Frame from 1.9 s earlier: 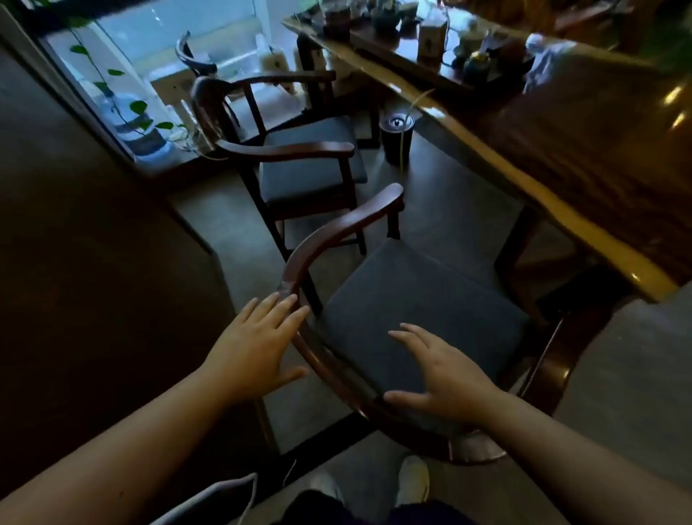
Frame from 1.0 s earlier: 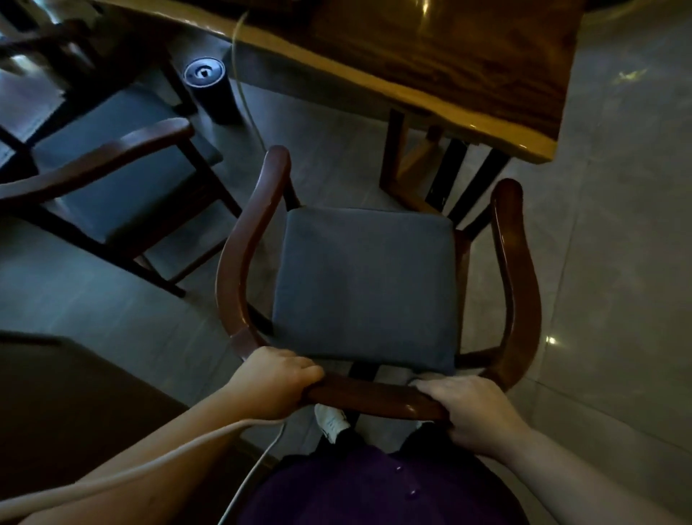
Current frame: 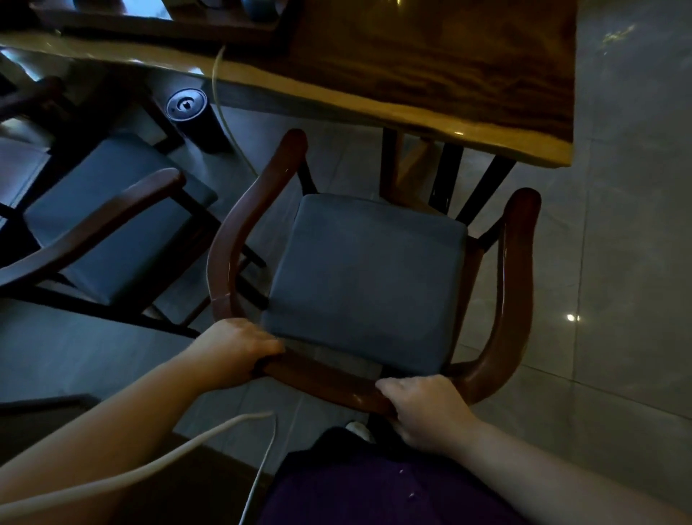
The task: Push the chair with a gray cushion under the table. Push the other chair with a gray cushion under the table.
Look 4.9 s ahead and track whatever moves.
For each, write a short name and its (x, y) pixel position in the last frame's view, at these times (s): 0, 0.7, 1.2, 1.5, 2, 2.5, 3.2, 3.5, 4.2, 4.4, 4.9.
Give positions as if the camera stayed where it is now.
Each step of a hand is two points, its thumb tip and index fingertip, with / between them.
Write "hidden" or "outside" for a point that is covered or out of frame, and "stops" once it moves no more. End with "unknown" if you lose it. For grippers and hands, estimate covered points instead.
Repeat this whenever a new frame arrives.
wooden armchair with gray cushion: (365, 281) (360, 273) (354, 255) (356, 252) (378, 242) (380, 238) (321, 199) stops
left hand: (265, 372)/(284, 355) (266, 363)/(271, 358) (235, 302)/(250, 293) (227, 304)/(251, 287) (301, 299)/(302, 296) (290, 295)/(305, 280) (269, 290)/(274, 225) (186, 280)/(169, 217) (33, 285)/outside outside outside
right hand: (387, 411)/(381, 394) (384, 408)/(373, 386) (343, 367)/(343, 328) (371, 365)/(366, 344) (445, 338)/(427, 322) (443, 326)/(435, 316) (320, 319)/(328, 256) (228, 281)/(221, 217) (125, 253)/(90, 210) (82, 256)/(50, 217) (51, 272)/(28, 242)

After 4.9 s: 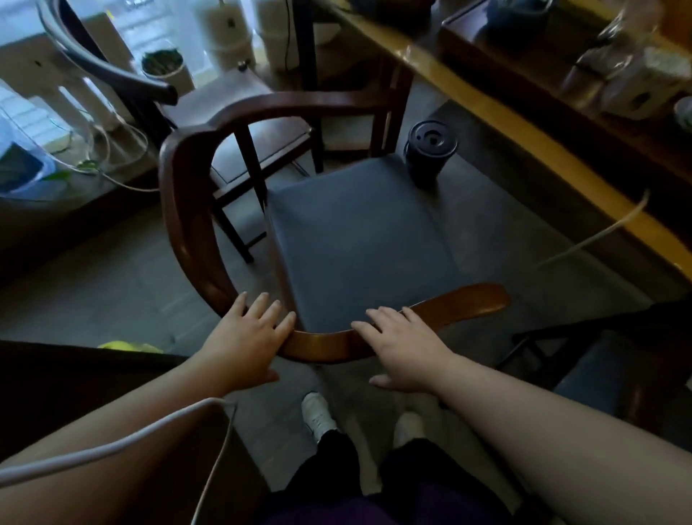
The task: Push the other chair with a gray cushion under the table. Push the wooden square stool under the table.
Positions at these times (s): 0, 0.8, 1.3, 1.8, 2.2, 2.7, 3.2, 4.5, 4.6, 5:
wooden armchair with gray cushion: (357, 244) (388, 247) (426, 243) (403, 205) (384, 209) (398, 208) (424, 222) (429, 233) stops
left hand: (282, 369)/(295, 303) (355, 358)/(354, 351) (430, 372)/(424, 344) (307, 303)/(339, 252) (266, 264)/(282, 244) (280, 199)/(284, 203) (325, 238)/(325, 227) (287, 199)/(315, 155) (270, 189)/(296, 144) (212, 143)/(223, 98)
right hand: (368, 376)/(353, 316) (447, 356)/(429, 330) (504, 347)/(476, 320) (359, 357)/(381, 308) (326, 344)/(354, 310) (334, 298)/(344, 295) (395, 324)/(405, 314) (323, 245)/(371, 203) (305, 223)/(349, 177) (262, 167)/(284, 117)

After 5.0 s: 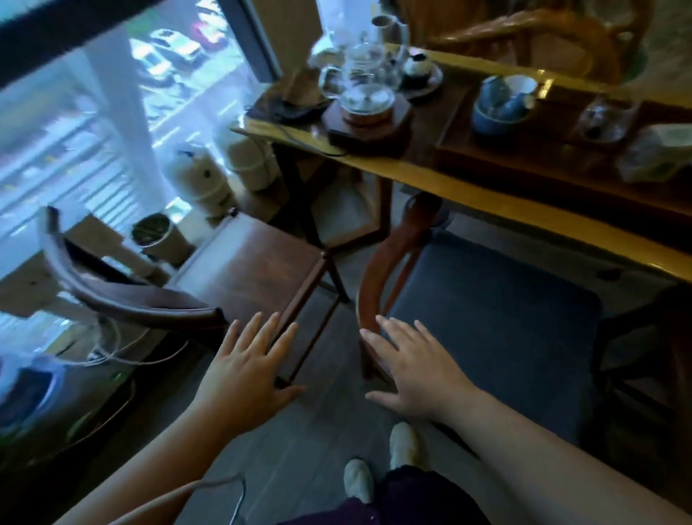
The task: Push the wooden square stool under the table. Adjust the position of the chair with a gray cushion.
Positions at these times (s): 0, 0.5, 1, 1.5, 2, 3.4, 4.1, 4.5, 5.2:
square wooden stool with curved backrest: (249, 273) (249, 273) (249, 273) (249, 273) (243, 274) (302, 278) stops
left hand: (304, 388)/(292, 324) (247, 341)/(230, 292) (174, 283)/(182, 244) (95, 297)/(124, 260) (72, 289)/(85, 276) (164, 278)/(174, 275) (172, 279)/(181, 278) (172, 284)/(214, 258) (308, 340)/(339, 303)
right hand: (363, 391)/(362, 323) (314, 343)/(308, 285) (208, 310)/(230, 263) (154, 326)/(182, 291) (125, 325)/(142, 321) (215, 330)/(220, 328) (232, 334)/(238, 329) (213, 324)/(252, 288) (337, 362)/(373, 316)

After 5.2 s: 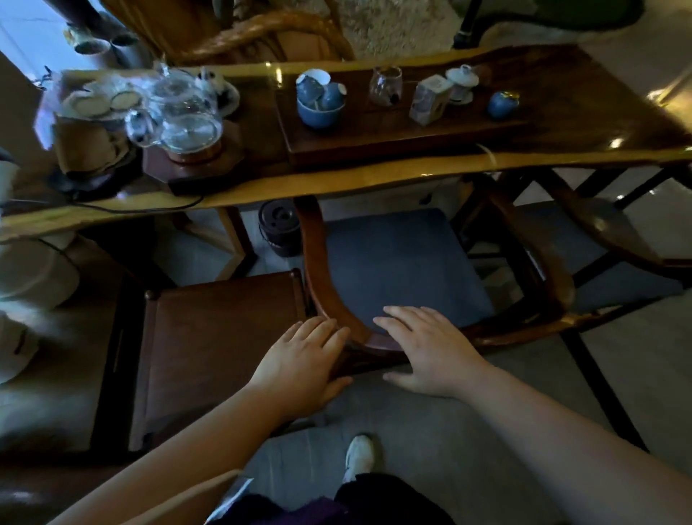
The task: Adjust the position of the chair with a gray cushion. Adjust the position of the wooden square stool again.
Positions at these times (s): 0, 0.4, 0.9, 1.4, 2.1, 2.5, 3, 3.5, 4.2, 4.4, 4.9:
wooden armchair with gray cushion: (400, 271) (400, 271) (405, 275) (411, 275) (448, 268) stops
square wooden stool with curved backrest: (216, 352) (216, 352) (216, 352) (216, 352) (216, 352) (216, 352) (216, 352) (216, 352) (229, 340) (229, 341) (247, 337)
left hand: (349, 382)/(344, 329) (417, 365)/(422, 315) (465, 361)/(458, 337) (488, 352)/(476, 342) (546, 335)/(524, 330) (545, 345)/(526, 339) (542, 369)/(499, 315) (347, 426)/(311, 367) (171, 470)/(174, 449) (164, 471)/(173, 455) (206, 454)/(211, 440)
right hand: (382, 376)/(376, 317) (480, 369)/(465, 320) (554, 337)/(531, 320) (559, 331)/(554, 329) (609, 325)/(604, 324) (610, 329)/(606, 327) (586, 353)/(541, 301) (401, 399)/(366, 350) (272, 451)/(275, 433) (275, 446)/(275, 436) (310, 427)/(302, 418)

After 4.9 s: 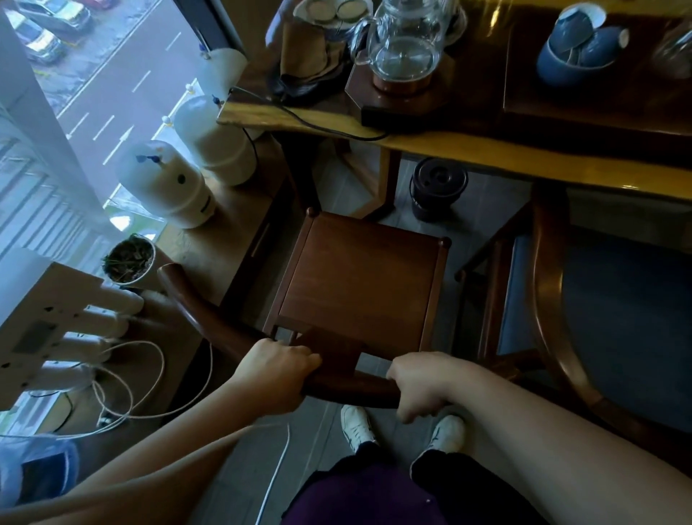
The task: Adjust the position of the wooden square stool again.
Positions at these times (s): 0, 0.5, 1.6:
square wooden stool with curved backrest: (362, 284) (383, 279) (395, 268)
left hand: (307, 380)/(314, 370) (347, 367)/(354, 358) (372, 342)/(378, 331)
right hand: (405, 418)/(401, 405) (453, 405)/(445, 393) (470, 379)/(463, 363)

